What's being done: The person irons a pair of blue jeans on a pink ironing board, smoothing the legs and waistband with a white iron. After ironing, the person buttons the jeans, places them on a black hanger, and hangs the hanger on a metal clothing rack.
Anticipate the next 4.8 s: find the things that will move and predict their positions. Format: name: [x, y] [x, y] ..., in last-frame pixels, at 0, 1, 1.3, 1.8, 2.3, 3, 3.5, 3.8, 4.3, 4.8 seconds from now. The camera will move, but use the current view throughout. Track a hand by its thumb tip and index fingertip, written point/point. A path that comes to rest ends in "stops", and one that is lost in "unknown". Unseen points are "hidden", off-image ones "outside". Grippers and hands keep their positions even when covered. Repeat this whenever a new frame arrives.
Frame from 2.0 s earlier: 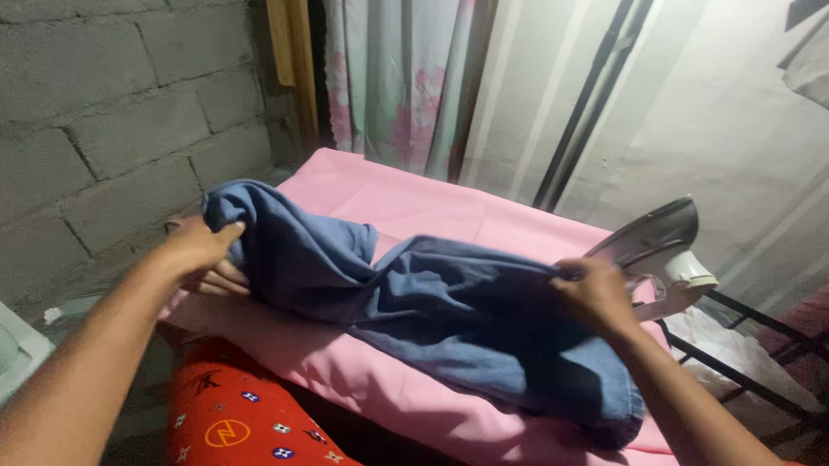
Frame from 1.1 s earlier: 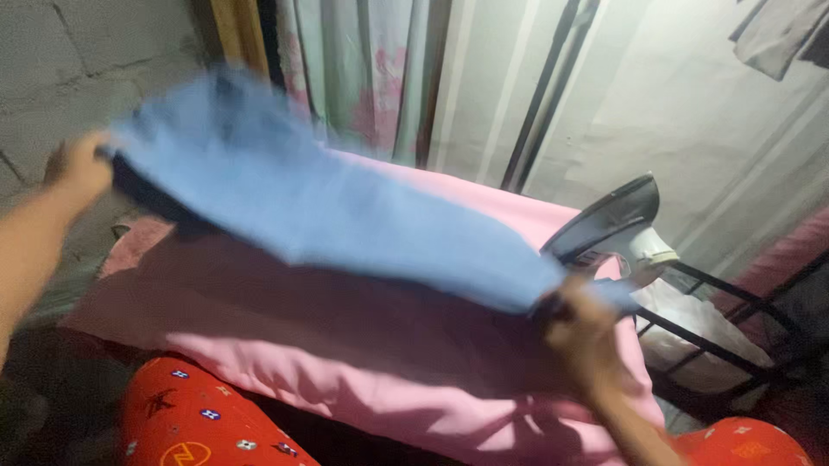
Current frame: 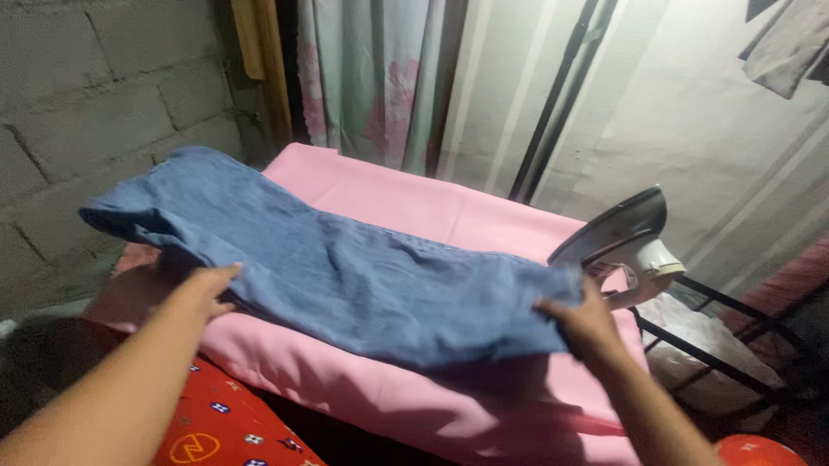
left hand: [245, 260]/[231, 271] [201, 277]/[182, 283] [207, 281]/[192, 280] [206, 281]/[190, 281] [203, 280]/[158, 277] [329, 338]/[334, 323] [371, 351]/[393, 341] [388, 368]/[411, 357] [437, 376]/[453, 364] [434, 385]/[449, 375]
right hand: [536, 301]/[552, 277] [553, 351]/[555, 351] [591, 287]/[585, 286] [556, 348]/[568, 323] [551, 380]/[566, 345] [559, 372]/[555, 364] [574, 361]/[568, 357] [554, 351]/[571, 357] [566, 294]/[582, 305] [537, 324]/[550, 343]

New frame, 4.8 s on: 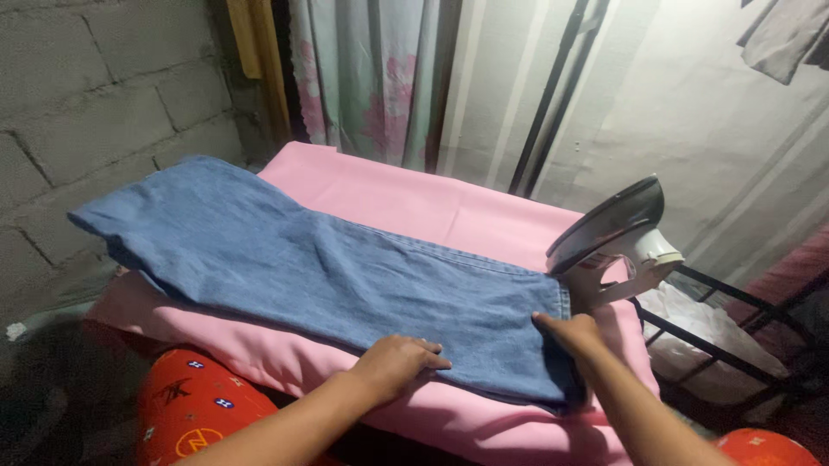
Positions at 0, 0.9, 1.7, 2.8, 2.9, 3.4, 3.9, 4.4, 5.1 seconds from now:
blue jeans: [326, 274] [319, 256] [293, 237] [280, 248] stops
white iron: [615, 242] [615, 242] [615, 242] [615, 242] [615, 242] [545, 173] [458, 309] [372, 281] [463, 286]
left hand: [430, 376]/[445, 366] [360, 290]/[349, 262] [357, 285]/[338, 254] [273, 271]/[265, 251] [267, 275]/[261, 258] [254, 278]/[251, 258] [247, 279]/[249, 263] stops
right hand: [535, 316]/[549, 335] [511, 301]/[517, 280] [461, 249]/[465, 244] [607, 300]/[627, 303] [607, 279]/[614, 281] [551, 153]/[566, 149] [442, 288]/[456, 277] [343, 269]/[368, 259] [445, 256]/[461, 258]

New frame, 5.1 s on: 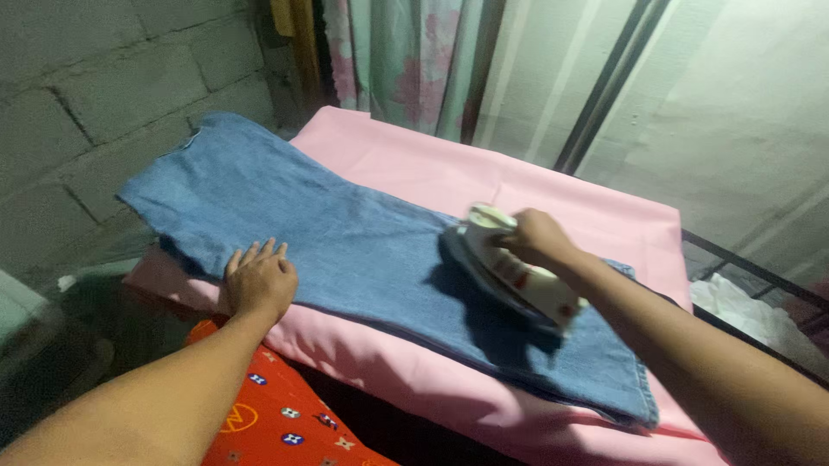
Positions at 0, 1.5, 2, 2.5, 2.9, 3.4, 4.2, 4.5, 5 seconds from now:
white iron: [509, 274] [485, 252] [563, 287] [393, 263] [491, 282] [598, 296] [419, 278] [539, 320] [576, 320]
right hand: [492, 241]/[507, 244] [462, 224]/[476, 221] [542, 257]/[553, 255] [363, 247]/[385, 233] [468, 262]/[478, 252] [578, 265]/[587, 267] [387, 261]/[411, 254] [514, 297]/[532, 290] [549, 293]/[565, 292]

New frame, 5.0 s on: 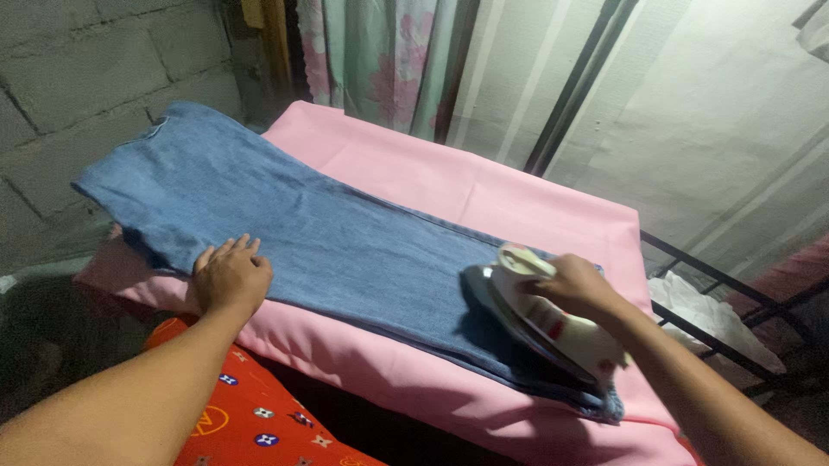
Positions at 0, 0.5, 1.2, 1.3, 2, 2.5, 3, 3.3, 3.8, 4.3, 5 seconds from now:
white iron: [547, 315] [374, 260] [498, 285] [535, 297] [437, 277] [379, 252] [559, 296] [598, 317] [523, 312] [402, 279] [553, 318]
right hand: [521, 288]/[537, 287] [344, 241]/[371, 231] [475, 256]/[495, 256] [510, 261]/[528, 264] [409, 250]/[432, 249] [348, 229]/[376, 223] [533, 257]/[552, 269] [587, 277]/[605, 289] [507, 290]/[521, 289] [370, 262]/[391, 254] [530, 283]/[546, 287]

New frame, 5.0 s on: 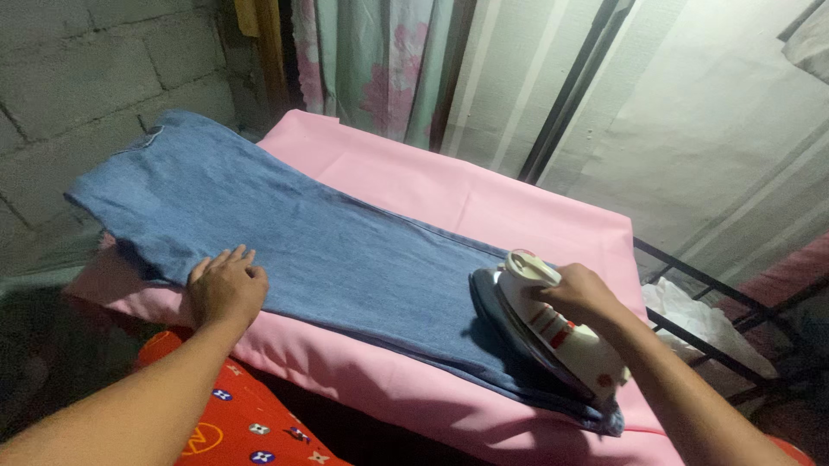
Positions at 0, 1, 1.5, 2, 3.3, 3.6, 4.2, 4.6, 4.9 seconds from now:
blue jeans: [326, 259] [326, 259] [326, 259] [326, 259] [328, 261] [346, 266] [375, 274] [422, 285] [423, 347]
white iron: [551, 329] [415, 290] [516, 312] [535, 205] [596, 203] stops
left hand: [253, 268]/[251, 254] [248, 269]/[246, 255] [251, 266]/[249, 251] [251, 265]/[251, 250] [292, 270]/[288, 244] [358, 208]/[310, 216] [466, 341]/[456, 331] [454, 361]/[469, 363] [413, 240]/[406, 250]
right hand: [528, 294]/[543, 297] [386, 263]/[414, 261] [509, 273]/[525, 290] [540, 181]/[544, 185] [535, 291]/[547, 277] [522, 314]/[520, 293] [402, 222]/[392, 210] [464, 227]/[450, 202] [501, 442]/[451, 405]

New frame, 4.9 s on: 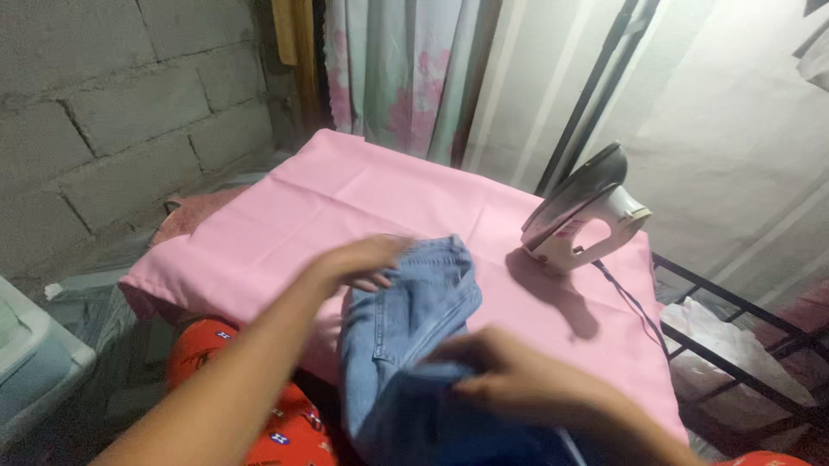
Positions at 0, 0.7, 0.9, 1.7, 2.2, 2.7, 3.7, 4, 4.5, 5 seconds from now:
blue jeans: [421, 343] [436, 348] [432, 318] [453, 292] [439, 347] [445, 354] [460, 367] [468, 365] [440, 375] [415, 395]
left hand: [409, 239]/[406, 252] [447, 267]/[438, 265] [341, 211]/[345, 212] [299, 229]/[294, 219] [374, 261]/[376, 237] [428, 312]/[419, 267] [396, 317]/[400, 321] [464, 296]/[396, 290] [228, 346]/[232, 345] [309, 278]/[305, 241]
right hand: [466, 400]/[428, 372] [456, 274]/[456, 280] [525, 261]/[523, 263] [634, 246]/[637, 254] [498, 262]/[489, 257] [508, 342]/[544, 357] [518, 331]/[507, 304] [479, 298]/[486, 277] [686, 401]/[677, 388] [579, 344]/[592, 310]

